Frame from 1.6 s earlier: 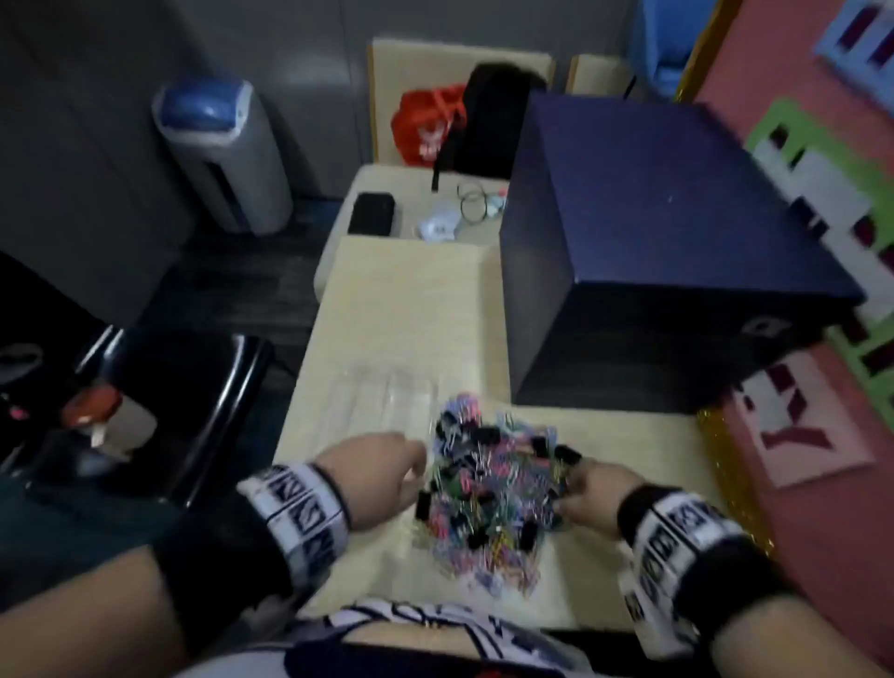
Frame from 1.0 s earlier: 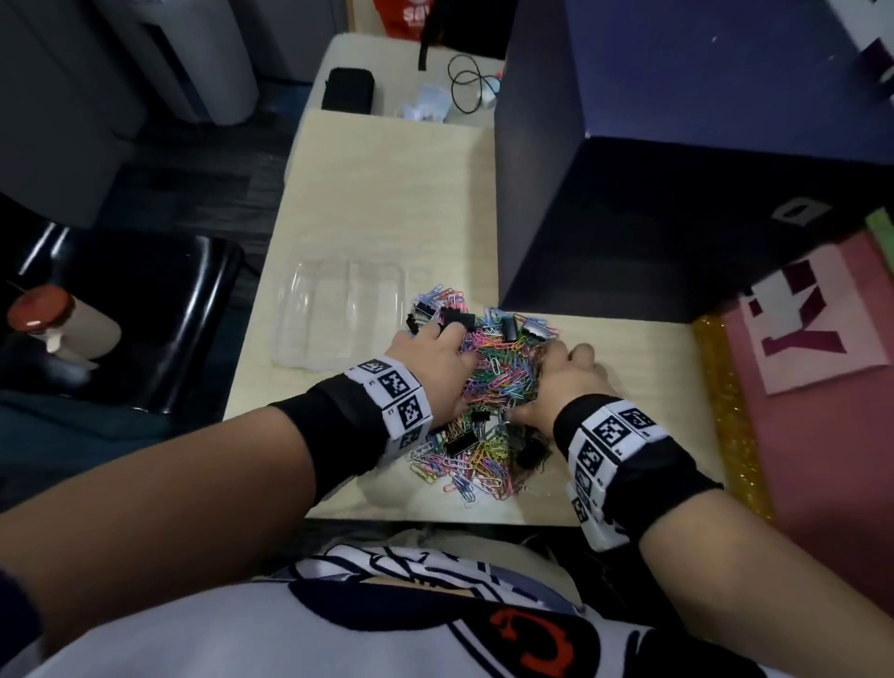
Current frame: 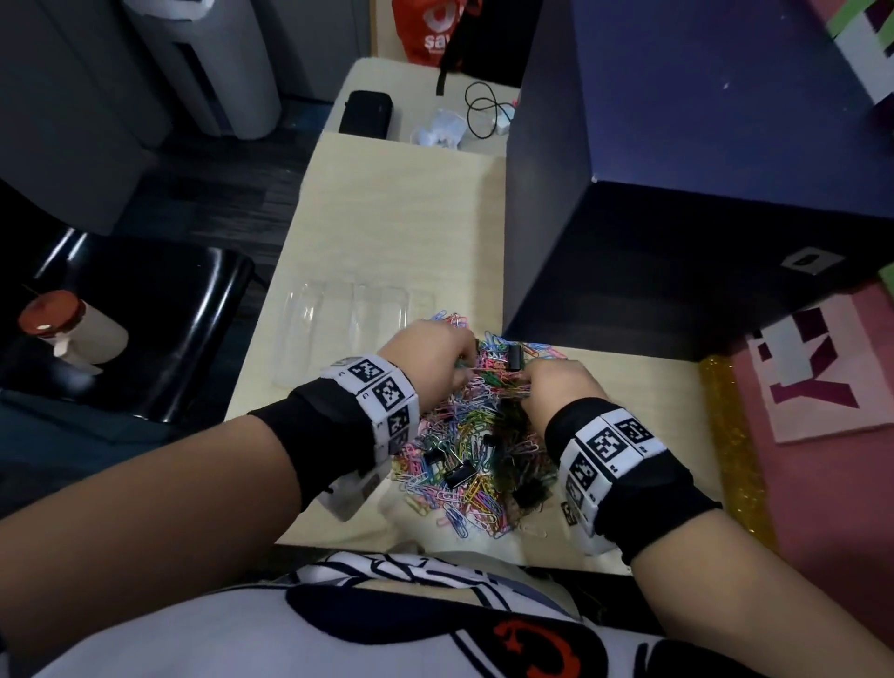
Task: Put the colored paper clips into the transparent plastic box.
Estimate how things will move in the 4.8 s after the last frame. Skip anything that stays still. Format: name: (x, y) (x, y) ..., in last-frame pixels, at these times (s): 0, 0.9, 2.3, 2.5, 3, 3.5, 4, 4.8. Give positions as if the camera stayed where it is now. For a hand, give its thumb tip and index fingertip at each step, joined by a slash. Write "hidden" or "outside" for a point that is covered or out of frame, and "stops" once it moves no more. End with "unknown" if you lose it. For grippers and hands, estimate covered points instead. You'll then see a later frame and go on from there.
pile of colored paper clips: (475, 431) (430, 451) (489, 428) (490, 429) (446, 441) (446, 441) (472, 429) (487, 428)
left hand: (474, 369)/(470, 358) (348, 347)/(343, 333) (456, 402)/(485, 381) (468, 392)/(479, 386) (420, 325)/(416, 312) (371, 316)/(379, 303) (439, 401)/(470, 386) (454, 385)/(465, 388)
right hand: (537, 390)/(527, 373) (373, 320)/(390, 298) (536, 425)/(520, 398) (547, 414)/(537, 402) (465, 353)/(468, 346) (424, 313)/(424, 291) (501, 423)/(492, 377) (539, 410)/(527, 385)

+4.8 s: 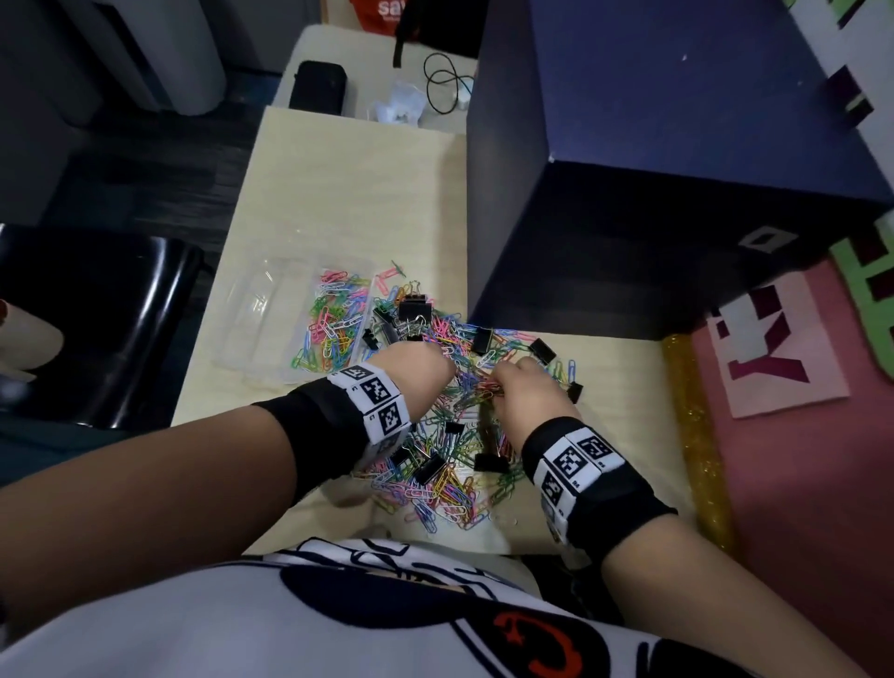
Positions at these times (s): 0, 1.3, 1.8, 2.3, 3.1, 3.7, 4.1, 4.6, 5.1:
pile of colored paper clips: (454, 419) (428, 420) (432, 422) (443, 427) (399, 435) (453, 418) (467, 427) (478, 434) (478, 434)
large black binder clip: (490, 463) (490, 463) (490, 463) (490, 463) hidden hidden hidden (577, 393) (611, 381)
left hand: (418, 378)/(431, 379) (396, 383)/(410, 375) (418, 390)/(438, 358) (413, 370)/(428, 373) (322, 319)/(331, 311) (408, 455)/(422, 417) (434, 489)/(441, 427) (438, 455)/(442, 419) (468, 404)/(462, 389)
right hand: (507, 398)/(494, 373) (480, 392)/(502, 372) (460, 398)/(470, 373) (496, 373)/(485, 370) (382, 309)/(392, 291) (484, 458)/(503, 438) (526, 412)/(538, 412) (592, 397)/(594, 380) (599, 388)/(618, 375)

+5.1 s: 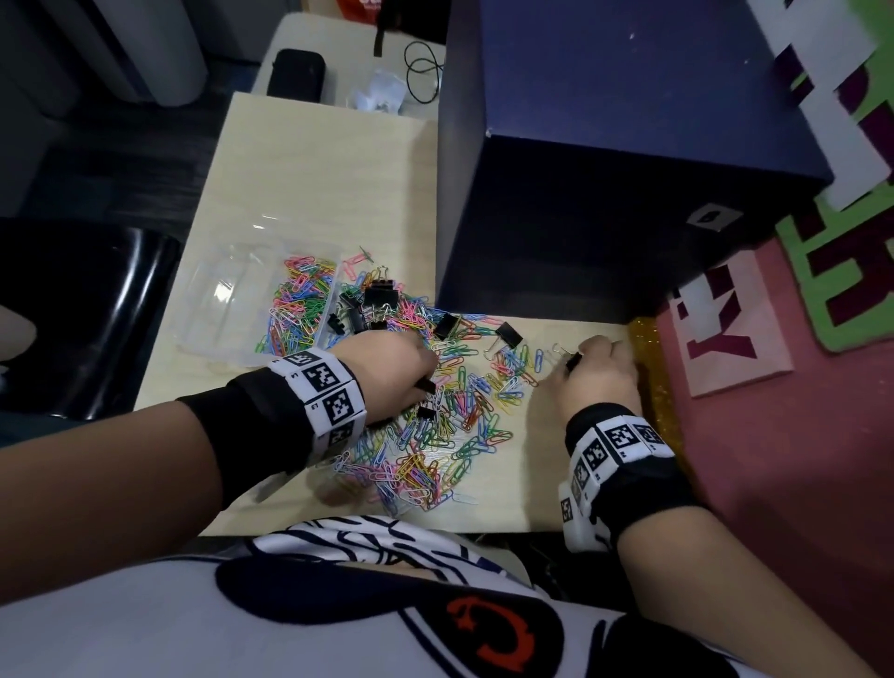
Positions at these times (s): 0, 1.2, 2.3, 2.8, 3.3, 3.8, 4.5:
pile of colored paper clips: (440, 417) (440, 417) (411, 423) (442, 417) (437, 413) (440, 399) (373, 406)
large black binder clip: (573, 362) hidden (599, 397) stops
black binder clip: (426, 386) (568, 332) (594, 333) stops
small black binder clip: hidden hidden (425, 396) (528, 341) (506, 340) stops
left hand: (430, 385)/(426, 371) (436, 396)/(440, 393) (389, 387)/(403, 369) (393, 482)/(441, 374) (384, 471)/(434, 356) (409, 437)/(422, 347) (333, 445)/(345, 386)
right hand: (563, 370)/(583, 357) (550, 349)/(576, 326) (442, 400)/(424, 385) (527, 349)/(538, 335) (461, 442)/(502, 377) (449, 434)/(489, 350) (372, 414)/(374, 387)

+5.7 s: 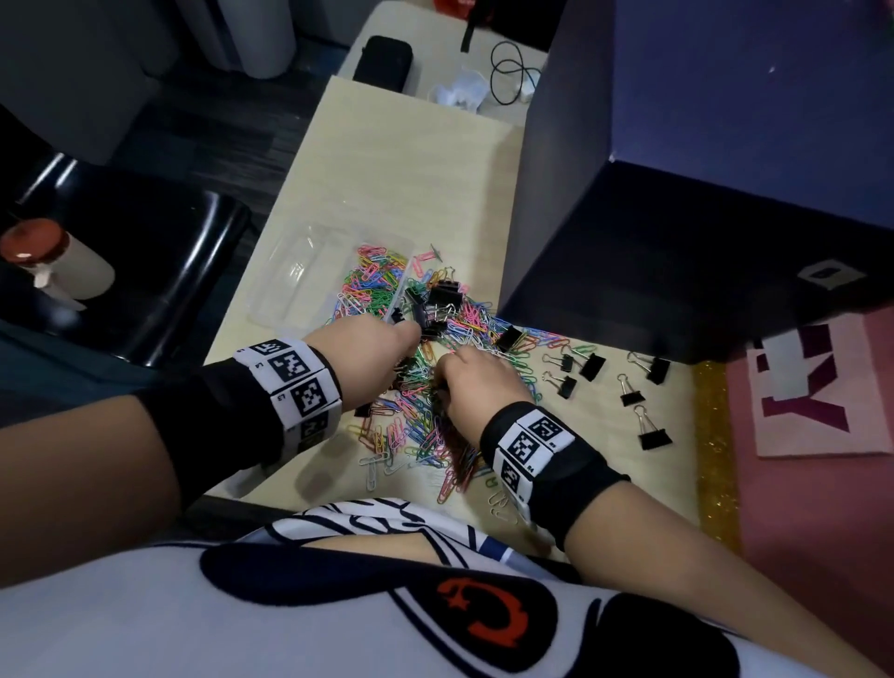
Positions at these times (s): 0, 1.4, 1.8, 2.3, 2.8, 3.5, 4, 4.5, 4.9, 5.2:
pile of colored paper clips: (419, 403) (475, 405) (477, 402) (424, 402) (424, 402) (445, 402) (451, 397) (455, 402) (456, 411) (468, 406)
black binder clip: hidden hidden hidden (364, 401) (364, 401) hidden hidden hidden (501, 376) (574, 390)
left hand: (387, 358)/(403, 345) (434, 426)/(456, 375) (457, 401)/(462, 371) (440, 332)/(433, 307) (353, 296)/(353, 278) (370, 415)/(403, 383) (383, 395)/(399, 392) (417, 375)/(427, 374) (494, 381)/(519, 331) (391, 462)/(417, 413)
right hand: (452, 385)/(436, 366) (461, 443)/(505, 373) (502, 398)/(494, 371) (482, 367)/(488, 350) (363, 256)/(390, 252) (479, 444)/(535, 396) (471, 439)/(510, 389) (488, 445)/(502, 444) (510, 384)/(510, 394) (567, 397)/(598, 374)

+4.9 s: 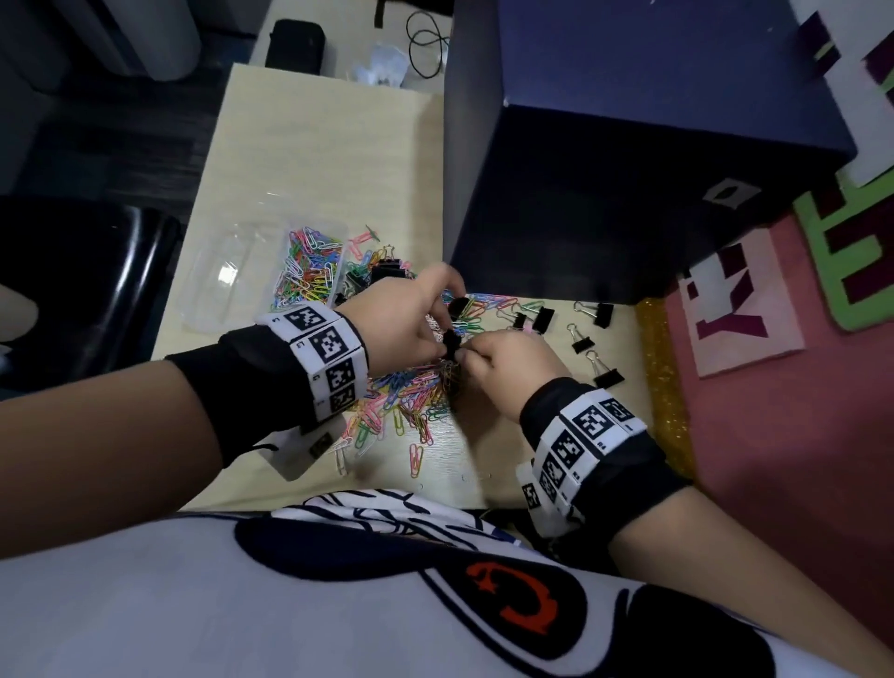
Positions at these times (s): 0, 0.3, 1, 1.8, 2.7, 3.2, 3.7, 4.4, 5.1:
pile of colored paper clips: (412, 384) (425, 378) (416, 376) (419, 370) (397, 364) (397, 364) (411, 361) (407, 369) (443, 378)
black binder clip: (451, 343) (525, 345) (545, 354) stops
left hand: (443, 348)/(460, 295) (355, 445)/(375, 393) (371, 421)/(355, 401) (400, 391)/(406, 358) (314, 285)/(303, 269) (291, 294)/(302, 290) (339, 365)/(376, 350) (375, 361)/(390, 334) (373, 368)/(369, 342)
right hand: (460, 348)/(463, 359) (518, 353)/(545, 326) (433, 434)/(472, 431) (427, 398)/(424, 351) (383, 307)/(389, 296) (367, 266)/(362, 261) (436, 392)/(439, 358) (423, 353)/(416, 328) (414, 363)/(414, 333)

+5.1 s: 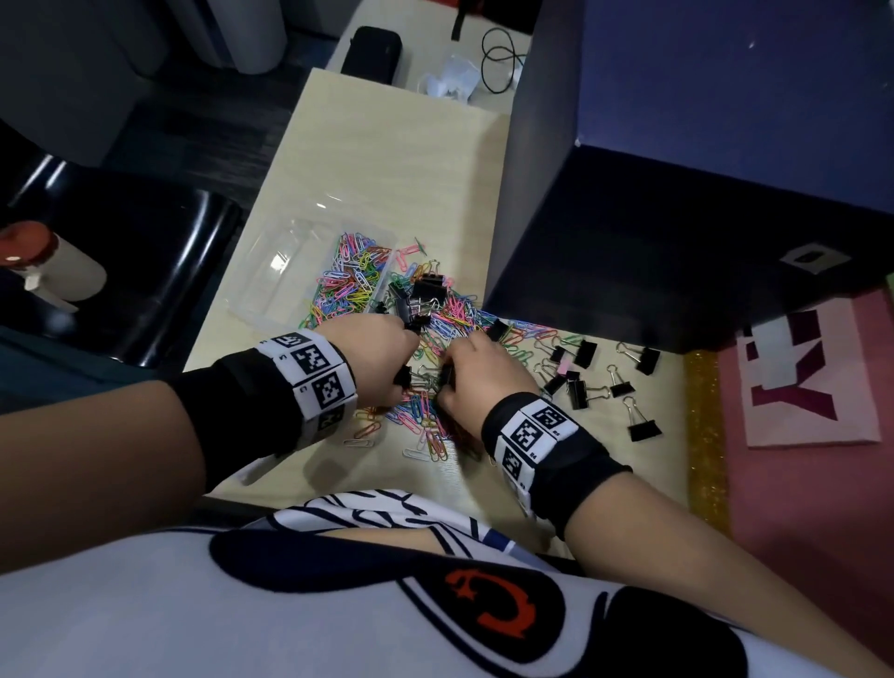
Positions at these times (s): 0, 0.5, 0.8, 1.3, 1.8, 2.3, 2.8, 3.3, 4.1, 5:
pile of colored paper clips: (426, 384) (426, 384) (426, 384) (449, 400) (437, 400) (438, 398) (434, 407) stops
black binder clip: (446, 373) (562, 365) (544, 373) (544, 373) (544, 373) (544, 373) (544, 373) hidden hidden hidden
small black binder clip: (402, 376) (490, 361) (541, 368) (627, 379) stops
small black binder clip: hidden hidden hidden hidden (397, 391) (406, 388) (445, 376) (474, 378) (555, 358) hidden
left hand: (402, 383)/(401, 356) (501, 370)/(475, 355) (508, 364)/(515, 345) (391, 428)/(421, 376) (371, 413)/(386, 382) (408, 390)/(408, 382) (438, 365)/(443, 363) (469, 361)/(468, 358) (395, 417)/(410, 357) (370, 384)/(371, 365)
right hand: (443, 383)/(448, 352) (556, 367)/(577, 355) (604, 374)/(634, 360) (492, 406)/(478, 376) (488, 401)/(475, 374) (453, 423)/(484, 360) (448, 382)/(451, 377) (481, 388)/(492, 397) (552, 353)/(566, 339) (524, 401)/(520, 368)

